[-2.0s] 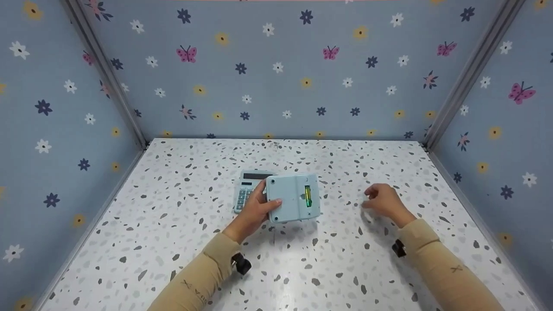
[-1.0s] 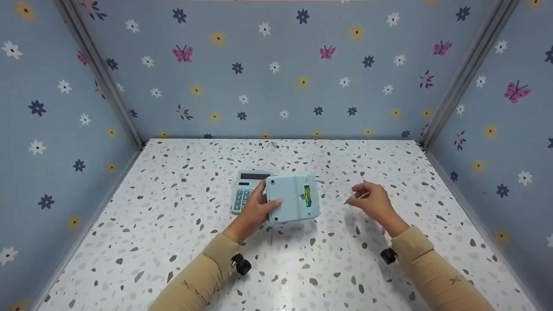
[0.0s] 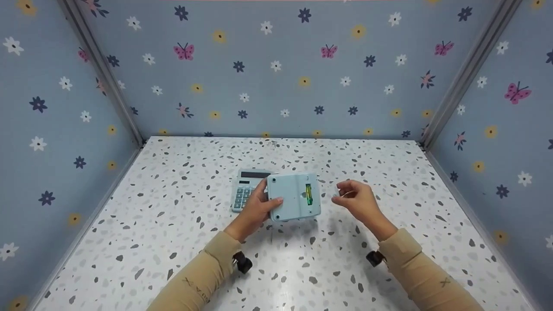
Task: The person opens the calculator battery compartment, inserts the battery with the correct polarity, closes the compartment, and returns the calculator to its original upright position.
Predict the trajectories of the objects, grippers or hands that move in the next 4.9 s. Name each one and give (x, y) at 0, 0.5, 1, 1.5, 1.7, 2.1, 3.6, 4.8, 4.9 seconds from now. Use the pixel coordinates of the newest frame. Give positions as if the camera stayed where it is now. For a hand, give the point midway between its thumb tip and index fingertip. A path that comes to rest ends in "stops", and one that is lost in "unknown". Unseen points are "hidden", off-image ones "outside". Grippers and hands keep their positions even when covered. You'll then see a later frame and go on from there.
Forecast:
small light blue battery cover: (336, 194) (327, 194) (319, 194) (316, 194) (315, 194) stops
right hand: (327, 190) (320, 189) (312, 190) (308, 189) (307, 190) (307, 188) (305, 192) (307, 186) (307, 186)

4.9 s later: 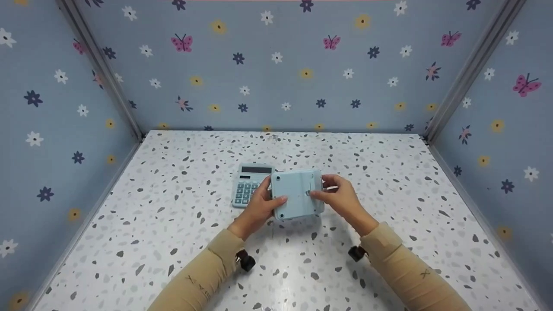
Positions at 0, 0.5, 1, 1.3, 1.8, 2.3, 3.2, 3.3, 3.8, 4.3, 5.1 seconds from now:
light blue calculator: (297, 194) (298, 194) (298, 195) (298, 196) (299, 198) (303, 202) (311, 199) (312, 200) (312, 200) (316, 198) (317, 190)
left hand: (279, 181) (278, 181) (278, 181) (280, 183) (285, 185) (294, 195) (302, 208) (302, 209) (298, 207) (292, 201) (293, 202)
right hand: (309, 181) (307, 181) (307, 182) (308, 184) (311, 185) (316, 182) (318, 185) (319, 185) (323, 182) (329, 178) (330, 169)

